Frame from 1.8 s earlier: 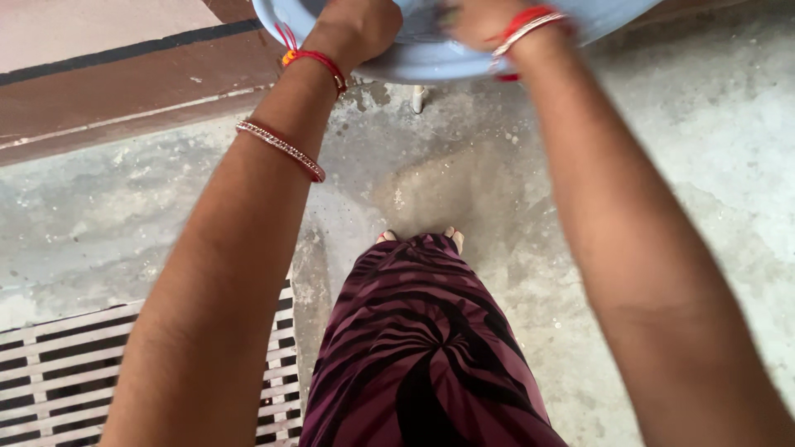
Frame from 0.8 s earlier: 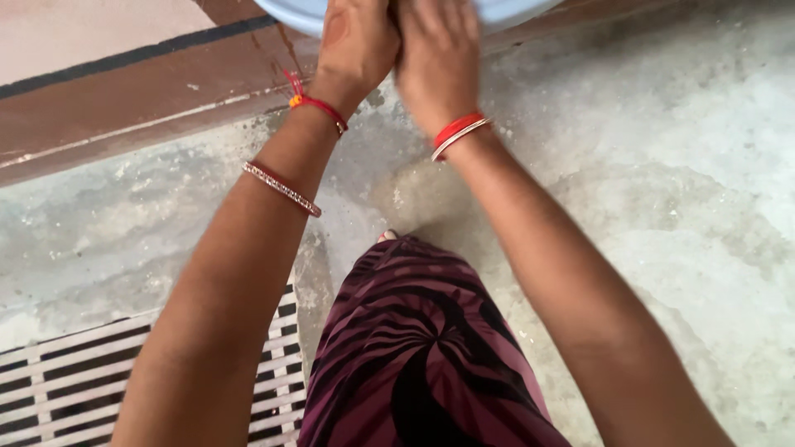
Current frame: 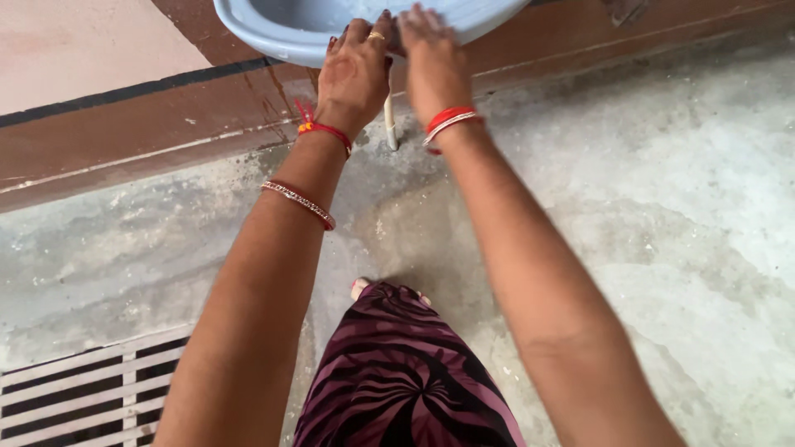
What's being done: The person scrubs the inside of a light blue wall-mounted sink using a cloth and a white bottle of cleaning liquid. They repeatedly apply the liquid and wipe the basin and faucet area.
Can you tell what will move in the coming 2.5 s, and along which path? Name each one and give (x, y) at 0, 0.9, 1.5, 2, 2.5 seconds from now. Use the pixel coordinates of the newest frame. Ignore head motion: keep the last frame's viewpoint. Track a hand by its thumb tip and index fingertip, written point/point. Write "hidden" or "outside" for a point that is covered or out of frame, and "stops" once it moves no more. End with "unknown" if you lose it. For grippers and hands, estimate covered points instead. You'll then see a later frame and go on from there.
pink and yellow scrubbing cloth: hidden hidden (431, 49) (437, 61) (471, 37)
left hand: (382, 62)/(381, 20) (379, 67)/(375, 32) (388, 62)/(391, 49) (402, 54)/(405, 33) (403, 48)/(409, 29)
right hand: (417, 43)/(403, 8) (419, 57)/(411, 24) (411, 65)/(431, 36) (431, 56)/(438, 52) (459, 38)/(478, 23)

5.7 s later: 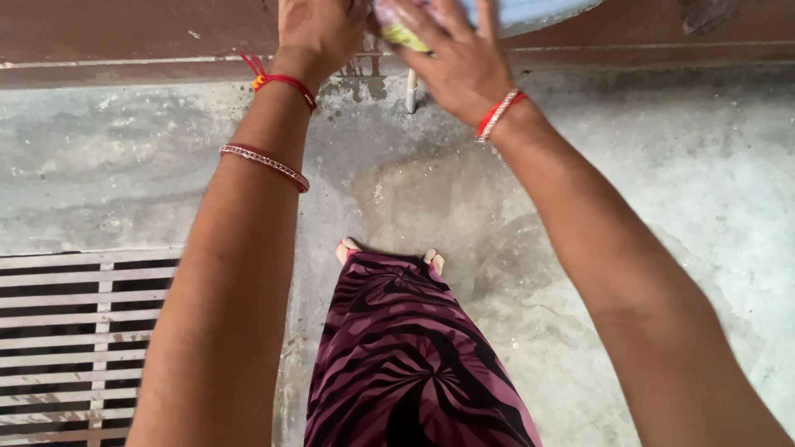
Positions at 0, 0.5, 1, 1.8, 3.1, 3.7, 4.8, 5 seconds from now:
pink and yellow scrubbing cloth: (400, 25) (387, 31) (371, 11) (411, 57) outside outside outside outside
right hand: (425, 63)/(412, 54) (412, 48)/(387, 35) (384, 45)/(389, 27) (409, 77)/(431, 35) (386, 29)/(400, 20) (380, 36)/outside (343, 39)/outside (337, 36)/outside

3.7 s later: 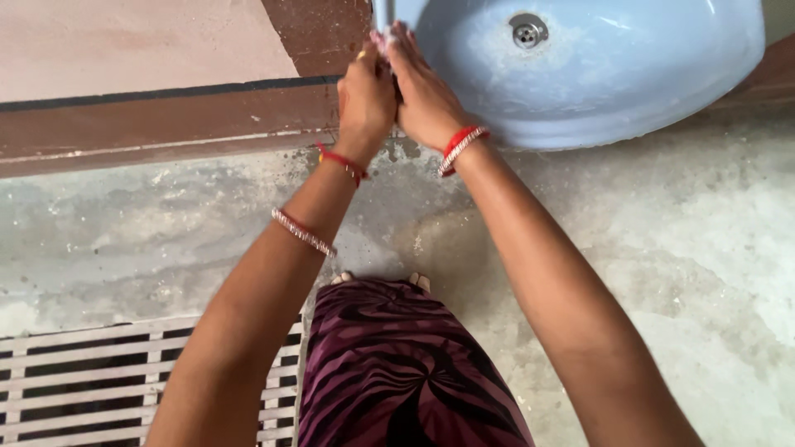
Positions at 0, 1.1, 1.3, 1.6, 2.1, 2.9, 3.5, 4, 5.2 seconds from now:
pink and yellow scrubbing cloth: (383, 42) outside outside outside outside outside outside outside outside
left hand: (382, 62)/(377, 43) (387, 15)/(383, 2) (387, 10)/(381, 7) (393, 15)/outside outside outside (401, 30)/outside (410, 25)/outside (404, 12)/(405, 3)
right hand: (405, 88)/(388, 27) (373, 94)/(401, 12) (368, 92)/(393, 11) (367, 95)/(400, 16) (382, 78)/(402, 12) (396, 51)/outside (431, 26)/outside (442, 14)/outside (466, 32)/outside

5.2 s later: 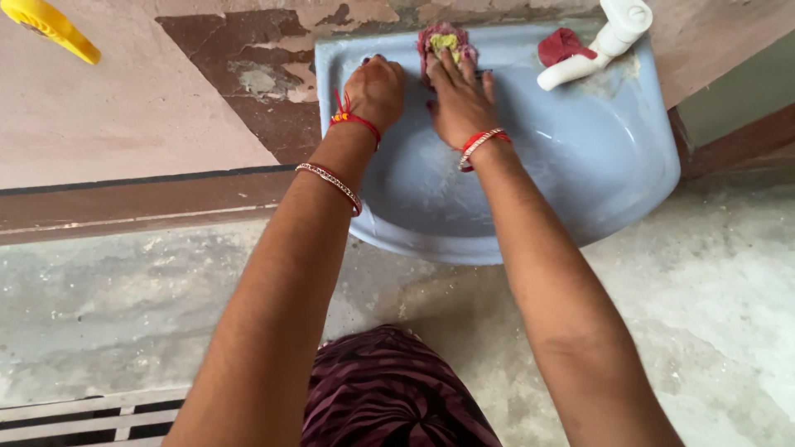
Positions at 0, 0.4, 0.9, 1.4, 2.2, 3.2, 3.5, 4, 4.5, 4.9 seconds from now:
pink and yellow scrubbing cloth: (445, 47) (485, 42) (533, 39) (539, 54) (548, 123) (584, 120) (574, 112) (553, 102) (548, 99) (559, 86)
small red cloth: (562, 47) (562, 47) (562, 47) (562, 47) (562, 47) (562, 47) (562, 47) (562, 47) (525, 103) (551, 128)
left hand: (388, 86)/(389, 78) (391, 81)/(386, 68) (389, 89)/(398, 64) (399, 83)/(391, 68) (450, 111)/(472, 85) (495, 122)/(521, 101) (491, 138)/(514, 92) (472, 136)/(495, 85) (507, 138)/(496, 112) (540, 138)/(547, 118)
right hand: (442, 105)/(447, 57) (462, 106)/(481, 52) (486, 106)/(514, 47) (502, 134)/(530, 67) (509, 168)/(549, 109) (538, 175)/(590, 119) (538, 167)/(589, 100) (536, 154)/(562, 83) (535, 155)/(559, 81) (564, 140)/(554, 94)

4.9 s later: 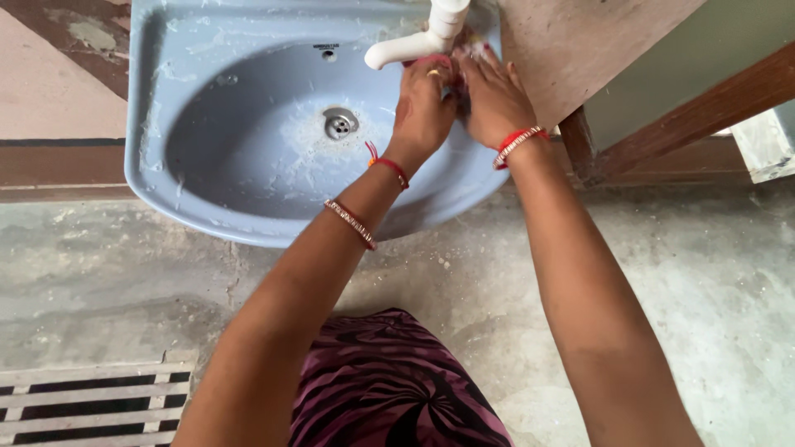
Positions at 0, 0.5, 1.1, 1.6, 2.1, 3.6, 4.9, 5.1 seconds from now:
pink and yellow scrubbing cloth: (470, 52) (479, 44) (484, 74) (443, 136) (381, 155) (409, 136) (442, 105) (401, 115)
small red cloth: (434, 63) (448, 50) (450, 79) (417, 128) (363, 157) (396, 140) (426, 99) (387, 116)
left hand: (449, 99)/(456, 80) (452, 93)/(460, 71) (462, 104)/(470, 93) (421, 149)/(421, 134) (349, 166)/(354, 157) (329, 143)/(332, 132) (378, 131)/(382, 127) (371, 129)/(375, 126)
right hand: (471, 106)/(465, 60) (469, 105)/(469, 49) (482, 105)/(479, 92) (427, 166)/(437, 145) (381, 173)/(382, 164) (393, 153)/(387, 131) (417, 111)/(425, 110) (406, 117)/(411, 112)

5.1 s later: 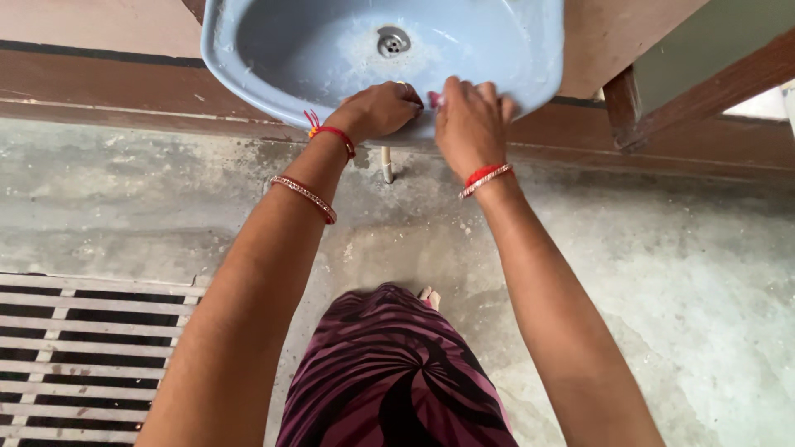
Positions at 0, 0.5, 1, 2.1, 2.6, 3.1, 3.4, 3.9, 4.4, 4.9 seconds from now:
pink and yellow scrubbing cloth: (450, 99) (485, 81) (520, 62) (526, 37) (538, 46) (535, 53) outside outside outside outside
small red cloth: (436, 99) (469, 83) (501, 68) (501, 41) (518, 39) (519, 50) outside outside outside outside
left hand: (415, 110)/(419, 106) (409, 100)/(409, 103) (478, 114)/(470, 97) (496, 86)/(503, 50) (509, 81)/(518, 52) (502, 29)/outside (525, 10)/outside (533, 8)/outside (534, 6)/outside (531, 4)/outside
right hand: (455, 102)/(461, 97) (451, 104)/(433, 91) (507, 88)/(496, 64) (527, 83)/(516, 37) (526, 71)/(524, 35) (545, 48)/(537, 40) outside outside outside outside

